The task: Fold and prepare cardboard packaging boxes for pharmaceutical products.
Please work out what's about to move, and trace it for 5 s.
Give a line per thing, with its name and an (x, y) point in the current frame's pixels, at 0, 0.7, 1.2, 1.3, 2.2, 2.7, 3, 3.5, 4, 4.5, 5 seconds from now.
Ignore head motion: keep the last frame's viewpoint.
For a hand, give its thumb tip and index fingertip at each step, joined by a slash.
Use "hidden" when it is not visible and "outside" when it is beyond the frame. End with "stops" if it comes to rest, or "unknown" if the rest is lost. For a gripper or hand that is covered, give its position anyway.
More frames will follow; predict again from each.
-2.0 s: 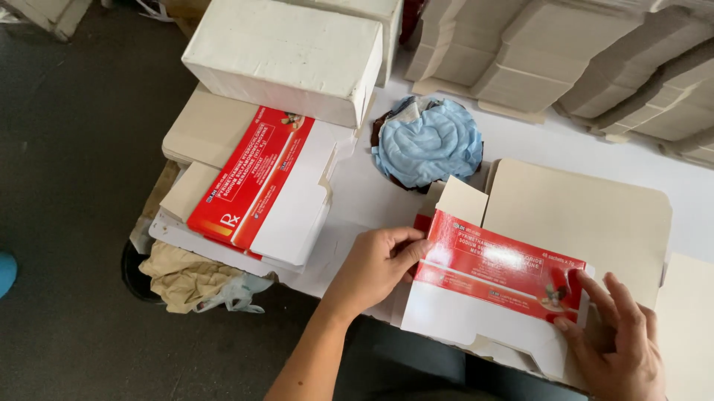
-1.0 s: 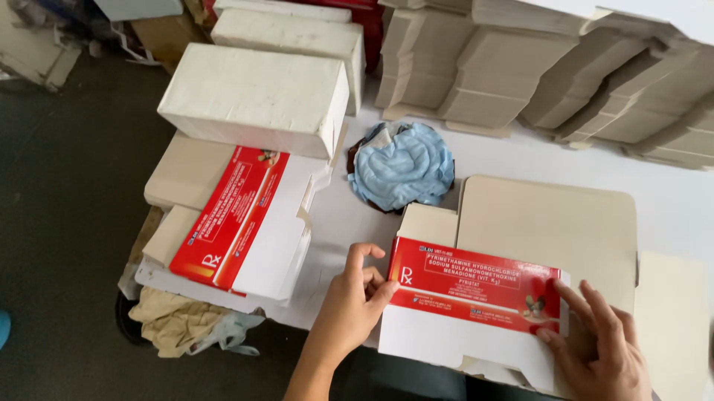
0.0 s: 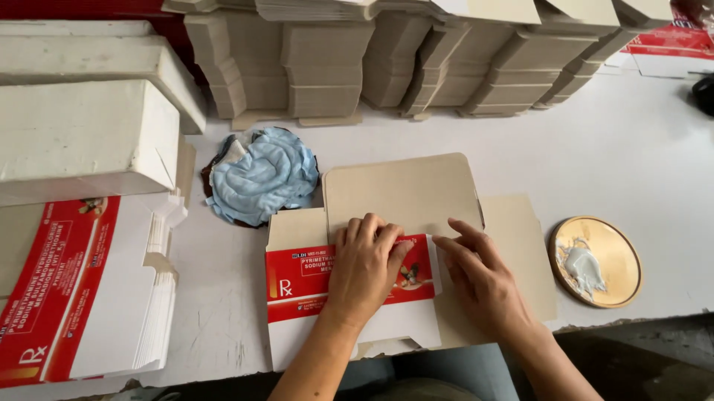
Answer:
left hand: (413, 245)/(398, 234) (408, 246)/(399, 234) (407, 245)/(397, 235) (407, 246)/(397, 235) (412, 247)/(398, 239) (407, 249)/(399, 243) (410, 255)/(400, 245) (413, 261)/(400, 245) (413, 261)/(399, 246) (403, 270)/(397, 239) (409, 288)/(400, 241)
right hand: (450, 264)/(440, 240) (452, 268)/(433, 242) (448, 267)/(427, 235) (448, 269)/(427, 237) (467, 331)/(438, 294) (563, 288)/(593, 245) (558, 277)/(602, 233) (560, 272)/(600, 236) (478, 288)/(484, 232) (430, 288)/(451, 224) (420, 319)/(453, 225)

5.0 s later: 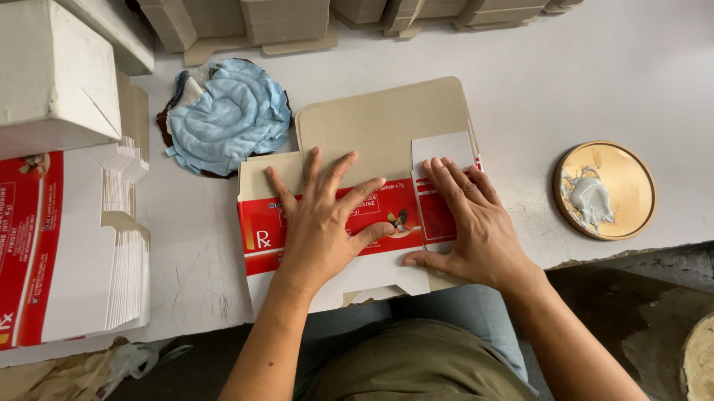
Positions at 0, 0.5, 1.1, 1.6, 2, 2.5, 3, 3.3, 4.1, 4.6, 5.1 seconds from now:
red and white medicine carton: (368, 198) (368, 196) (367, 197) (365, 198) (363, 203) (366, 206) (366, 209) (365, 204) (364, 196) (369, 209) (407, 258)
red and white medicine carton: hidden hidden hidden hidden hidden hidden hidden hidden hidden outside (336, 116)
left hand: (392, 233)/(381, 184) (316, 209)/(293, 165) (308, 208)/(291, 163) (340, 210)/(347, 169) (425, 235)/(406, 173) (435, 262)/(409, 173) (442, 281)/(419, 227) (427, 246)/(409, 191) (429, 257)/(416, 174) (428, 244)/(412, 183) (420, 227)/(402, 167)
right hand: (403, 264)/(437, 161) (403, 265)/(437, 161) (403, 264)/(435, 161) (404, 262)/(437, 161) (418, 239)/(434, 167) (432, 215)/(436, 164) (435, 217)/(444, 163) (430, 218)/(441, 165) (418, 224)/(441, 156) (422, 1)/outside (443, 188)/(414, 176)

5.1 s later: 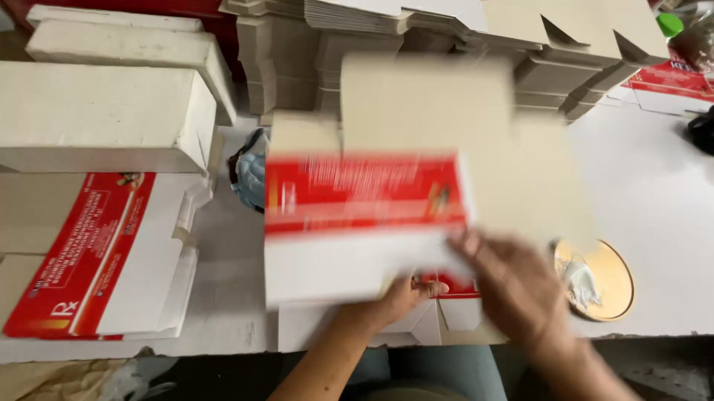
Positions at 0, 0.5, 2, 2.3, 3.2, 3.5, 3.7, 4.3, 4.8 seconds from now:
red and white medicine carton: (407, 184) (398, 255) (402, 259) (401, 259) (396, 258) (405, 256) stops
left hand: (445, 285)/(434, 233) (330, 235)/(329, 201) (422, 251)/(413, 235) (424, 253)/(414, 232) (425, 253)/(416, 236) stops
right hand: (473, 251)/(456, 235) (442, 284)/(456, 235) (541, 305)/(590, 280) (565, 322)/(584, 299) (562, 312)/(582, 294) (454, 280)/(446, 249) (448, 273)/(438, 244) (448, 274)/(436, 243) (461, 325)/(438, 288)

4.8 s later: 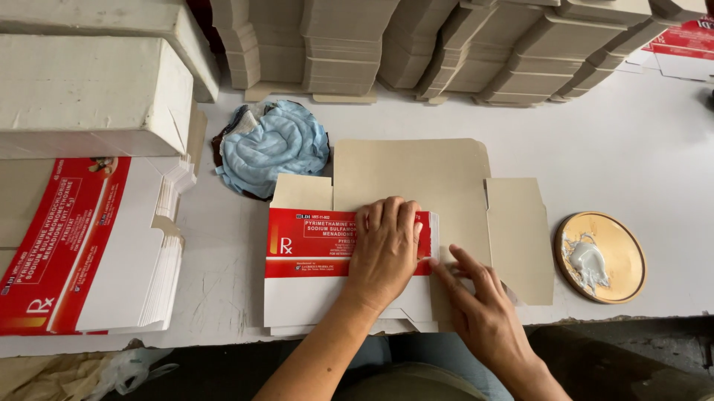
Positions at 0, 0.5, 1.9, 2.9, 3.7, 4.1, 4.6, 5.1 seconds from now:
left hand: (421, 226)/(414, 208) (419, 224)/(414, 211) (435, 236)/(416, 206) (425, 234)/(403, 192) (388, 255)/(362, 206) (387, 258)/(363, 206) (380, 256)/(361, 205) (347, 239)/(326, 195)
right hand: (461, 299)/(436, 262) (462, 306)/(440, 274) (433, 255)/(450, 201) (415, 277)/(453, 196) (414, 287)/(456, 195) (415, 287)/(455, 196) (428, 269)/(455, 202) (449, 247)/(452, 205)

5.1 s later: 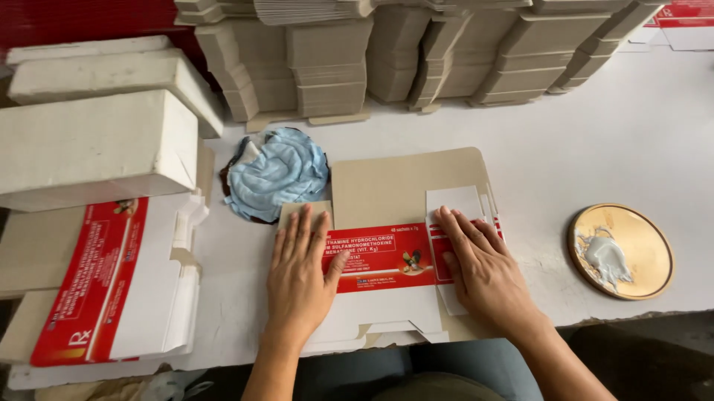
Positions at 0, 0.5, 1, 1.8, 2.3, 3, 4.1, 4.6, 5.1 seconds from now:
red and white medicine carton: hidden outside outside hidden hidden hidden hidden (350, 0) (374, 244)
light blue cloth pad: (276, 174) (295, 145) (386, 268) (380, 299) (251, 176) stops
left hand: (346, 251)/(322, 211) (306, 152)/(299, 127) (430, 273)/(419, 219) (395, 286)/(397, 252) (397, 249)/(412, 230) (441, 283)/(427, 221) (441, 280)/(429, 228) (440, 278)/(425, 225) (387, 251)/(372, 208)
right hand: (446, 251)/(445, 208) (448, 253)/(446, 209) (449, 254)/(448, 210) (448, 252)/(446, 209) (417, 284)/(447, 205) (419, 319)/(445, 203) (421, 308)/(440, 202) (422, 6)/outside (435, 287)/(425, 237)

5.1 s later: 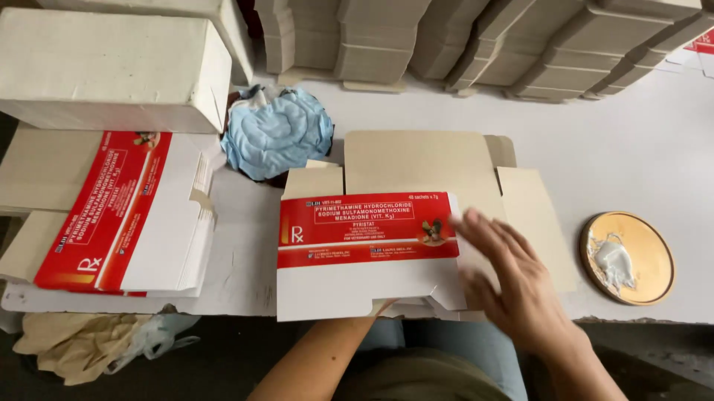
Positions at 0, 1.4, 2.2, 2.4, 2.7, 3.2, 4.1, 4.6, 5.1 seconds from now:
left hand: (416, 234)/(406, 188) (437, 213)/(427, 203) stops
right hand: (458, 276)/(462, 224) (463, 257)/(473, 212) (451, 246)/(451, 210) (447, 246)/(450, 208) (446, 266)/(450, 225) (449, 306)/(451, 264) (457, 304)/(508, 238) (457, 301)/(517, 236) (457, 302)/(517, 239)

